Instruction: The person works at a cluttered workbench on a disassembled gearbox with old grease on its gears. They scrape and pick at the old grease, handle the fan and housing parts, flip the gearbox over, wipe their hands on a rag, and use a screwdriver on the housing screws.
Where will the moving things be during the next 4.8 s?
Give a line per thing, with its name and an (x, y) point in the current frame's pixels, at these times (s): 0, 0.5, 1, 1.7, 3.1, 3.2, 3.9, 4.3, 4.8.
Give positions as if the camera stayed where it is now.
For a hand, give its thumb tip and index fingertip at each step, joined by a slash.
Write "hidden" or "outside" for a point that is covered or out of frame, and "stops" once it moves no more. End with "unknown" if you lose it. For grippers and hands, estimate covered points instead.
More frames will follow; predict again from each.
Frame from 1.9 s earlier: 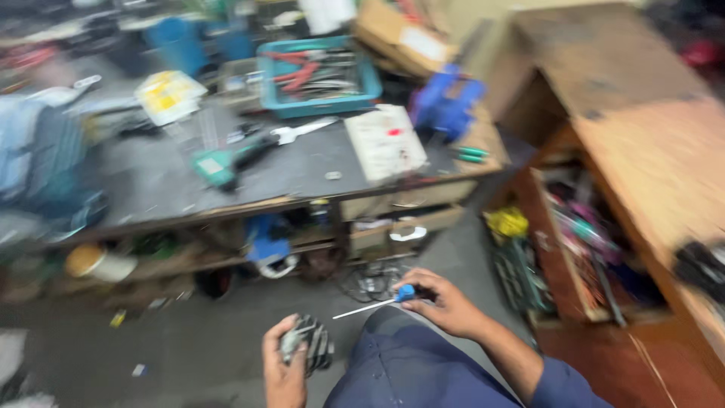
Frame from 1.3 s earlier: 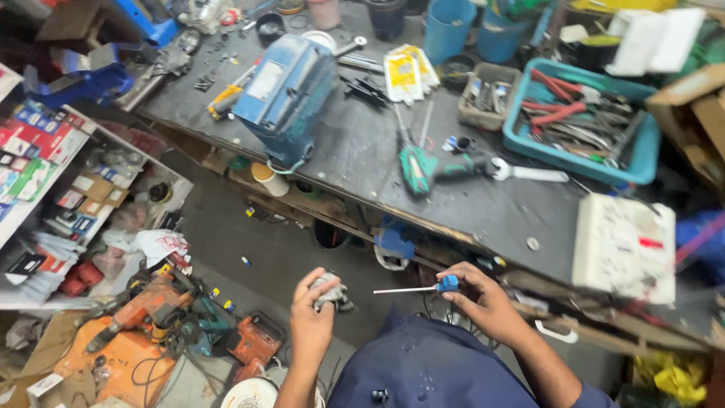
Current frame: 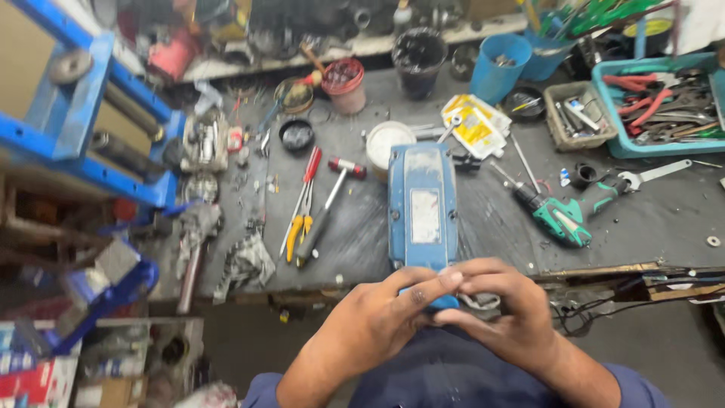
blue T-handle screwdriver: (436, 298) (347, 125) (370, 123) (379, 112) (377, 125) (392, 118) (423, 147) (419, 131) (395, 120)
left hand: (440, 327)/(456, 277) (363, 134)/(346, 109) (383, 131)/(370, 109) (388, 129)/(381, 109) (398, 153)/(391, 144) (400, 153)/(397, 134) (396, 161)/(398, 153) (428, 179)/(415, 120) (418, 128)/(410, 94)
right hand: (450, 315)/(469, 285) (438, 279)/(456, 223) (434, 286)/(448, 224) (432, 285)/(448, 220) (398, 309)/(385, 274) (406, 298)/(393, 257) (405, 160)/(406, 148) (402, 155)/(409, 142) (386, 287)/(386, 256)

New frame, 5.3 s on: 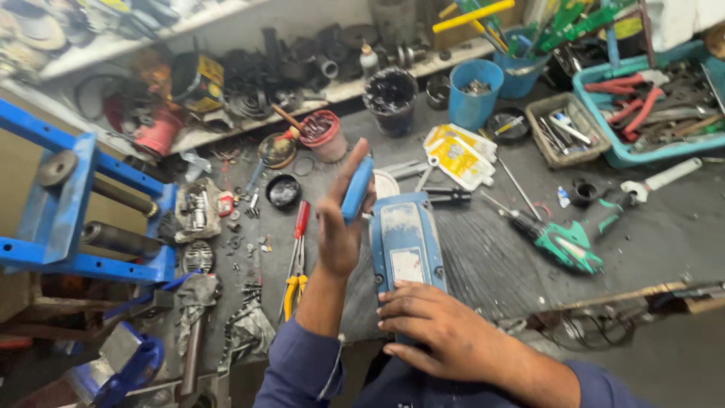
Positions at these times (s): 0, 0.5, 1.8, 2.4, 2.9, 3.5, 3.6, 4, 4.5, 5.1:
blue T-handle screwdriver: (358, 188) (353, 179) (367, 177) (365, 184) (364, 180) (367, 181) (368, 177) (366, 179) (358, 185) (358, 168)
left hand: (321, 205)/(360, 149) (371, 201)/(366, 188) (380, 204)/(366, 198) (379, 212)/(368, 198) (368, 208)/(370, 205) (374, 206)/(372, 197) (372, 206)/(373, 200) (364, 208)/(349, 182) (354, 173)/(356, 146) (380, 197)/(376, 167)
right hand: (389, 353)/(382, 329) (396, 355)/(387, 330) (366, 201)/(365, 183) (369, 202)/(361, 191) (374, 196)/(365, 192) (372, 198)/(362, 191) (372, 195)/(362, 187) (368, 196)/(364, 184) (386, 230)/(393, 211) outside/(508, 396)

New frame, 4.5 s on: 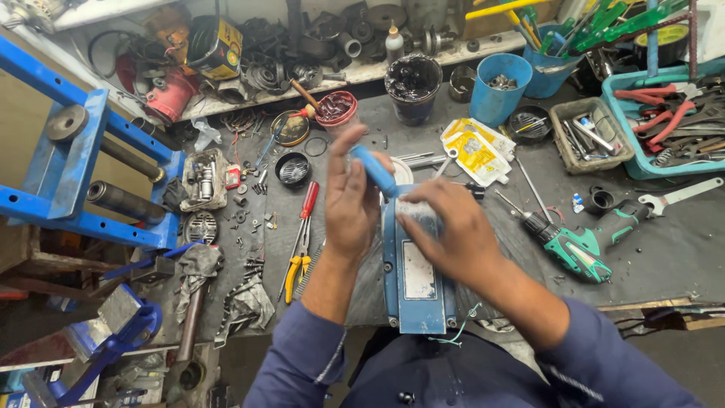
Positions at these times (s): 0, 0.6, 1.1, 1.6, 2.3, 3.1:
blue T-handle screwdriver: (374, 171) (378, 154) (390, 166) (385, 184) (393, 176) hidden
left hand: (372, 159)/(376, 131) (397, 186)/(396, 155) (392, 170)/(414, 145) (417, 197)/(411, 175) (360, 168)/(399, 161) (436, 199)/(431, 175)
right hand: (398, 221)/(407, 201) outside/(511, 397) (360, 324)/(364, 276) (374, 318)/(382, 273) (380, 298)/(396, 259) (386, 292)/(416, 250)

